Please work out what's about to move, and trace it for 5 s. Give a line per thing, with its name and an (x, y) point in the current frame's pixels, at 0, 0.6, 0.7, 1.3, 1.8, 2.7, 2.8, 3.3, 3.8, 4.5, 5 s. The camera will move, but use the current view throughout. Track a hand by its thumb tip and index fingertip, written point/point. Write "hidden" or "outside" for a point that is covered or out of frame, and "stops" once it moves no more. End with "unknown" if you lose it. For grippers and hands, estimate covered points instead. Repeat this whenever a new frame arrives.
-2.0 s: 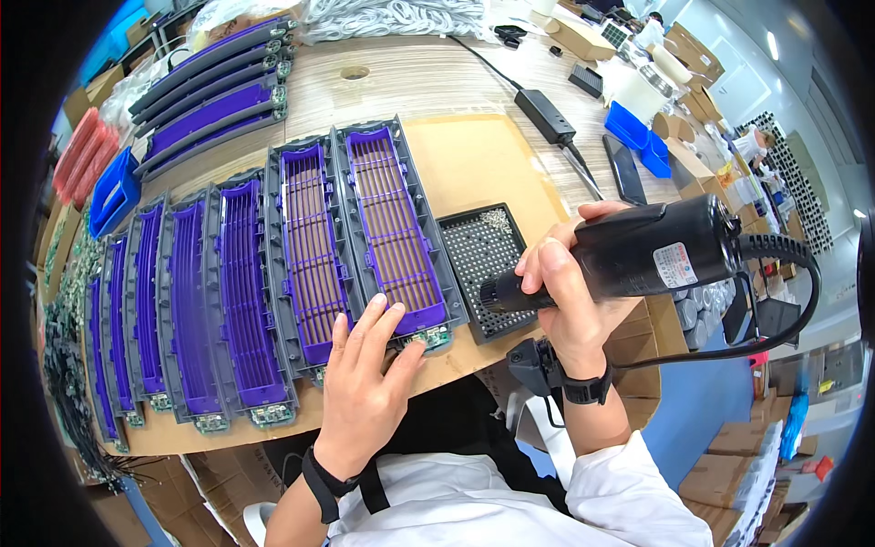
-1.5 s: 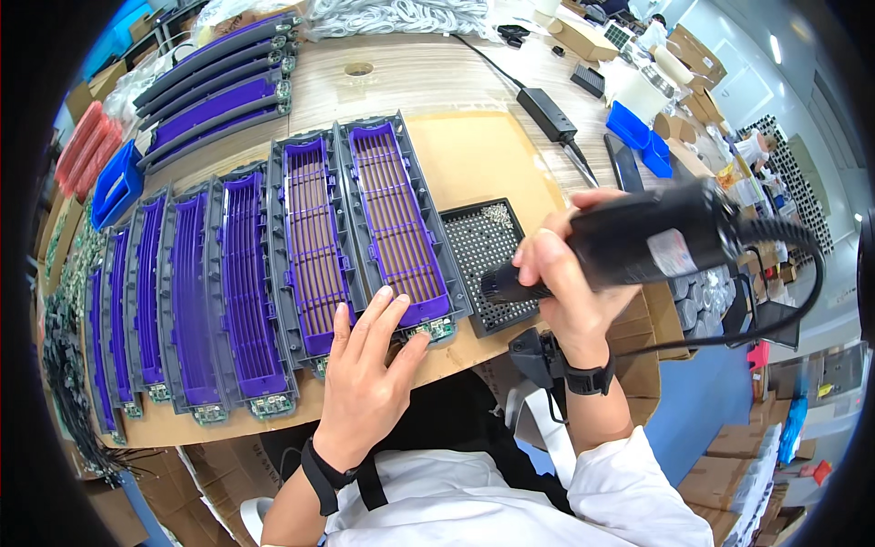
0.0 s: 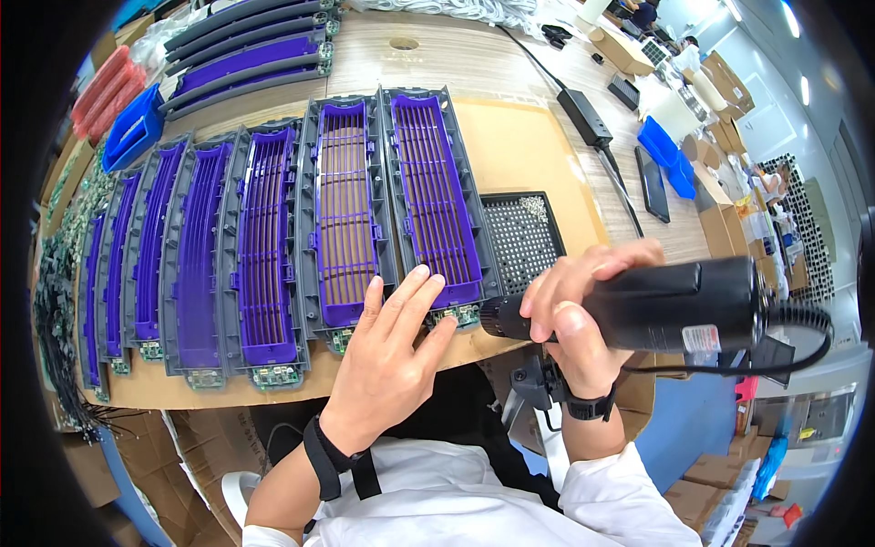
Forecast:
black electric screwdriver: (636, 306) (671, 298) (698, 273) (672, 248) (664, 249) (618, 329) (611, 328) (600, 308) (582, 284) (686, 260) (676, 253)
left hand: (426, 342)/(447, 325) (428, 338)/(440, 327) (430, 337)/(433, 333) (432, 340)/(431, 341) (432, 342)/(436, 339) (435, 343)/(438, 341) (435, 346)/(439, 336) (432, 346)/(436, 336) (432, 341)/(438, 330) (357, 355)/(361, 353) (357, 360)/(360, 353)
right hand: (545, 306)/(601, 259) (608, 303)/(650, 223) (659, 255)/(686, 192) (607, 227)/(639, 190) (587, 242)/(615, 201) (517, 321)/(589, 260) (512, 318)/(580, 260) (477, 308)/(539, 259) (444, 332)/(466, 283) (628, 237)/(661, 202) (612, 231)/(644, 199)

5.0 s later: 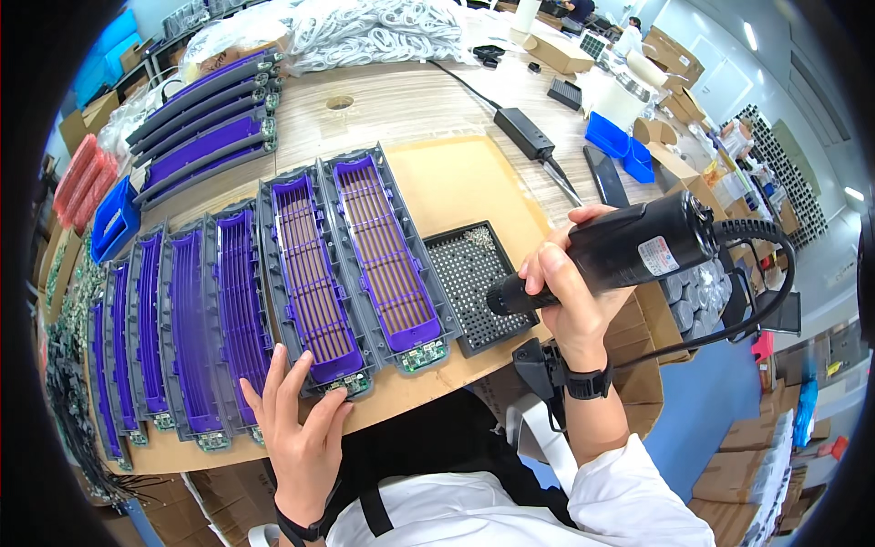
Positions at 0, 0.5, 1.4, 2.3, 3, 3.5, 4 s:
black electric screwdriver: (610, 253) (587, 220) (625, 303) (460, 419) (434, 378) (489, 353) (621, 267)
right hand: (536, 249)/(566, 208) (530, 206)/(555, 186) (577, 280)/(622, 225) (369, 408)/(412, 350) (343, 409)/(361, 367) (382, 378)/(410, 284) (545, 256)/(577, 220)

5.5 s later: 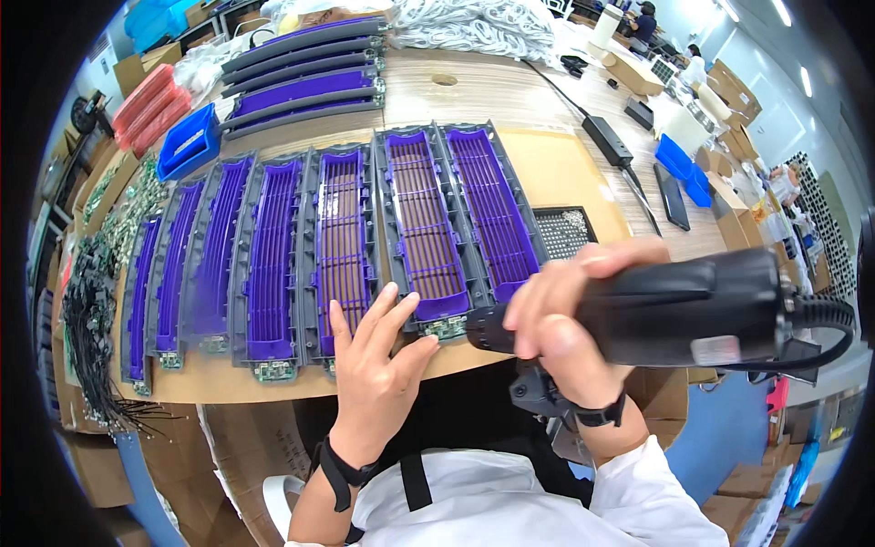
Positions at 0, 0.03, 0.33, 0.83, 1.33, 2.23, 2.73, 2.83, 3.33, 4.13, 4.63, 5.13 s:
black electric screwdriver: (640, 315) (626, 312) (573, 290) (545, 286) (501, 242) (758, 350) (755, 331) (757, 331) (743, 321) (739, 306) (732, 309) (716, 285)
gray and purple grille panel: (494, 216) (494, 216) (494, 216) (494, 216) (494, 216) (494, 216) (494, 216) (494, 216) (498, 215) (297, 97) (303, 88) (310, 89)
gray and purple grille panel: (425, 227) (425, 227) (425, 227) (425, 227) (425, 227) (489, 205) (515, 201) (515, 201) (491, 201) (297, 83) (303, 76) (309, 76)
left hand: (426, 348)/(429, 346) (425, 348)/(430, 347) (432, 348)/(434, 343) (435, 347)/(433, 346) (429, 344)/(433, 339) (480, 344)/(500, 310) (515, 290)/(511, 218) (483, 238)/(448, 187) (499, 209)/(480, 213) (292, 82)/(288, 87) (298, 71)/(294, 91) (309, 58)/(297, 82)
right hand: (547, 315)/(610, 246) (518, 317)/(583, 248) (459, 297)/(498, 243) (432, 308)/(463, 252) (403, 311)/(424, 259) (749, 348)/(778, 312) (742, 325)/(767, 306) (750, 321)/(768, 305) (744, 310)/(757, 291) (732, 287)/(746, 277) (719, 288)/(738, 274) (691, 270)/(713, 254)

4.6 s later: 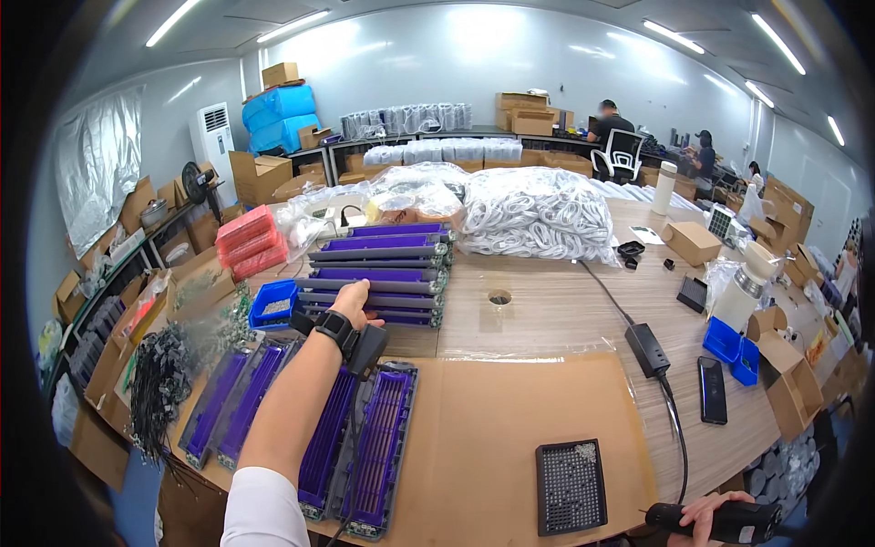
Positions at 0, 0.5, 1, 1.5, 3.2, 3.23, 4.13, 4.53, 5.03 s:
black electric screwdriver: (718, 521) (706, 500) (654, 460) (633, 459) (580, 473) (582, 473) (576, 463) (630, 521) outside
gray and purple grille panel: (381, 444) (381, 444) (381, 444) (381, 444) (414, 459) (420, 460) (446, 465) (453, 458) (454, 456)
gray and purple grille panel: (328, 438) (328, 438) (328, 438) (328, 438) (362, 448) (368, 450) (388, 451) stops
gray and purple grille panel: (283, 432) (283, 432) (283, 432) (283, 432) (312, 418) (317, 418) (335, 427) stops
gray and purple grille panel: (252, 399) (252, 399) (252, 399) (253, 400) (280, 408) stops
black screw tray: (570, 485) (570, 485) (570, 485) (572, 483) (525, 488) (525, 488) (523, 487) (494, 497) (494, 497)
left hand: (367, 277)/(365, 289) (372, 276)/(365, 289) (231, 347)/(241, 349) (247, 444)/(235, 416) (351, 499)/(336, 467) (356, 501)/(340, 469) outside/(428, 526) (444, 544)/(444, 534) (435, 537)/(446, 536)
right hand: (706, 505)/(736, 484) (682, 490)/(710, 471) (629, 490)/(650, 460) (617, 492)/(632, 461) (569, 503)/(591, 484) (570, 503)/(591, 484) (565, 492)/(587, 468) (574, 512)/(613, 488) outside/(639, 517)

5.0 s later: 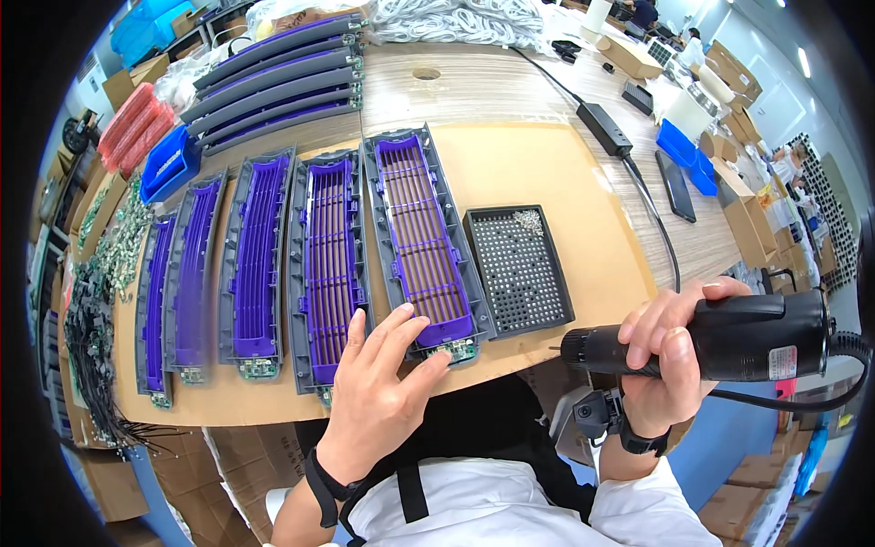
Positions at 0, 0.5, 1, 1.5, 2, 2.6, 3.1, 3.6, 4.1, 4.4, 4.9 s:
black electric screwdriver: (704, 341) (699, 322) (667, 284) (655, 278) (629, 254) (646, 357) (630, 349) (614, 332) (632, 329) (682, 278) (656, 274)
right hand: (673, 324)/(716, 274) (658, 312)/(701, 248) (578, 285)/(620, 223) (550, 282)/(590, 222) (520, 284)/(554, 225) (550, 353)/(625, 281) (528, 351)/(594, 282) (478, 370)/(530, 307) (504, 353)/(553, 270) (594, 274)/(634, 220) (558, 280)/(596, 227)

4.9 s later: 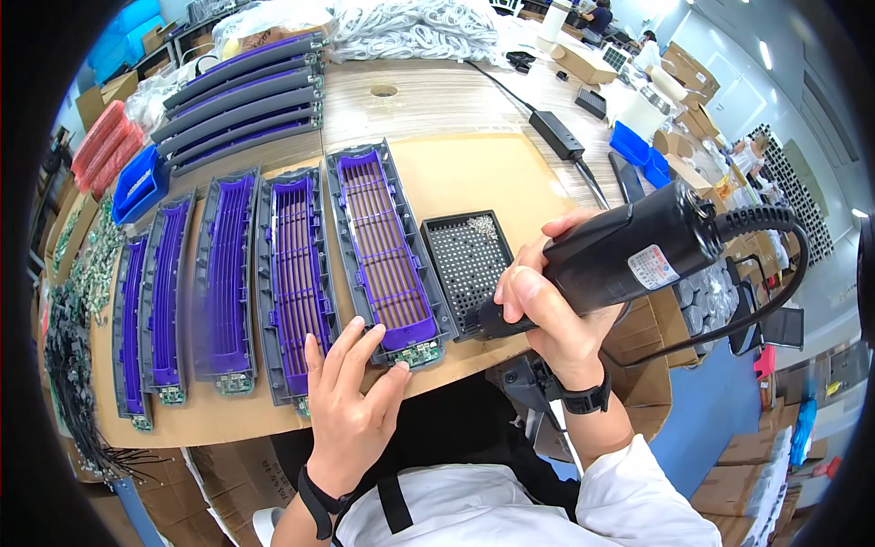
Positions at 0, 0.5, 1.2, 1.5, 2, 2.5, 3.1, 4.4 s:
black electric screwdriver: (602, 260) (578, 262) (544, 324) (523, 315) (471, 290) (441, 256) (481, 310) (639, 269)
left hand: (398, 378)/(400, 375) (399, 377)/(401, 375) (405, 377)/(401, 377) (405, 376)/(400, 375) (399, 378)/(402, 369) (399, 377)/(401, 371) (405, 375)/(403, 368) (341, 418)/(339, 403)
right hand: (508, 274)/(541, 223) (478, 302)/(497, 247) (419, 344)/(460, 274) (398, 342)/(427, 274) (360, 355)/(374, 296) (348, 357)/(346, 290) (367, 369)/(396, 320) (570, 268)/(601, 208)

